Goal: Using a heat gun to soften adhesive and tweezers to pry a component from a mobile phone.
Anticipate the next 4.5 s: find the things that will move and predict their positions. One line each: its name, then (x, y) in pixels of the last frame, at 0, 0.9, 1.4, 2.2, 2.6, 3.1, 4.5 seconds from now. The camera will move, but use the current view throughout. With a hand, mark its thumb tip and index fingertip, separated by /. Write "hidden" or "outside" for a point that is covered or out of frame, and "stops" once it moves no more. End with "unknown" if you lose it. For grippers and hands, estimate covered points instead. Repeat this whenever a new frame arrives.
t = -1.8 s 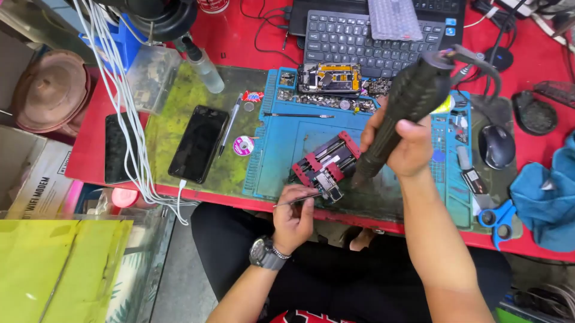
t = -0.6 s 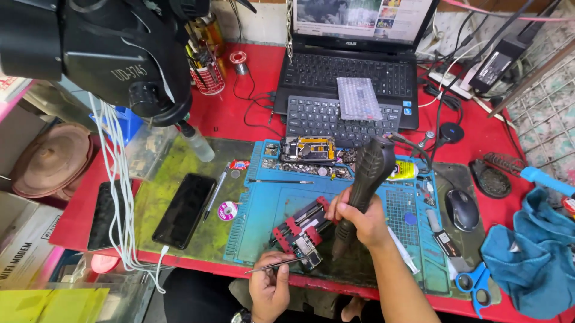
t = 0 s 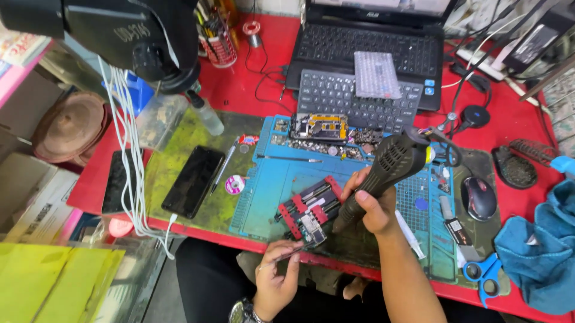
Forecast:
black heat gun: (382, 175) (377, 170) (368, 171) (368, 177) (368, 177) (373, 175) (380, 180)
thin metal tweezers: (287, 255) (284, 234) (282, 235) (287, 234) (286, 234) (279, 236) hidden
left hand: (295, 255)/(292, 249) (295, 235)/(293, 233) (295, 234)/(295, 232) (296, 237)/(296, 231) (296, 237)/(295, 232) (287, 238)/(289, 233) (298, 202)/(298, 200)
right hand: (359, 193)/(356, 183) (346, 188)/(349, 183) (339, 189)/(342, 184) (341, 194)/(342, 185) (341, 195)/(341, 186) (344, 194)/(346, 188) (359, 187)/(355, 182)

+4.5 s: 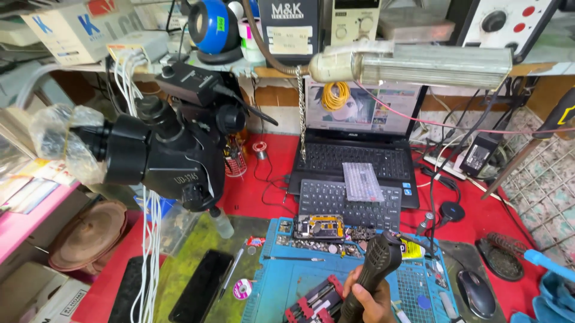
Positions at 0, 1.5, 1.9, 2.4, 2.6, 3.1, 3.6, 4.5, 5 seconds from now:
black heat gun: (373, 274) (371, 269) (371, 268) (371, 268) (371, 268) (369, 266) (368, 267) (361, 270) (362, 270)
left hand: (300, 299)/(300, 297) outside outside outside outside outside stops
right hand: (355, 281)/(351, 276) (352, 284)/(349, 276) (350, 285)/(347, 277) (350, 286)/(347, 278) (349, 286)/(346, 278) (348, 286)/(346, 277) (342, 284)/(343, 279) (340, 291)/(339, 281) (340, 291)/(339, 279)

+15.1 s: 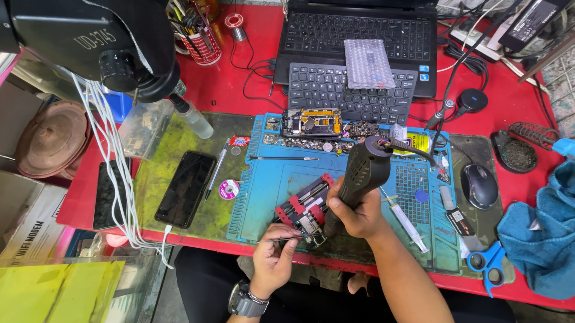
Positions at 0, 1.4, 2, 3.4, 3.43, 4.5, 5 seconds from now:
black heat gun: (358, 181) (360, 182) (358, 178) (364, 173) (366, 172) (381, 147) (374, 169)
right hand: (333, 201)/(333, 191) (333, 200)/(333, 190) (333, 199)/(333, 193) (338, 191)/(336, 190) (340, 189)/(338, 187) (364, 158)/(363, 160) (366, 165)/(363, 166)

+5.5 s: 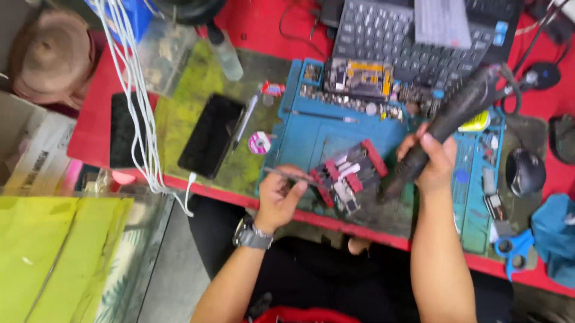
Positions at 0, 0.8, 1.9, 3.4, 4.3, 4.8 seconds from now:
black heat gun: (440, 130) (453, 138) (448, 147) stops
thin metal tweezers: (292, 176) (320, 201) (330, 203) stops
left hand: (305, 181)/(303, 176) (329, 203)/(329, 198) (340, 207)/(337, 200) stops
right hand: (425, 136)/(418, 132) (437, 149)/(423, 142) (423, 159)/(415, 149) (421, 164)/(411, 150) stops

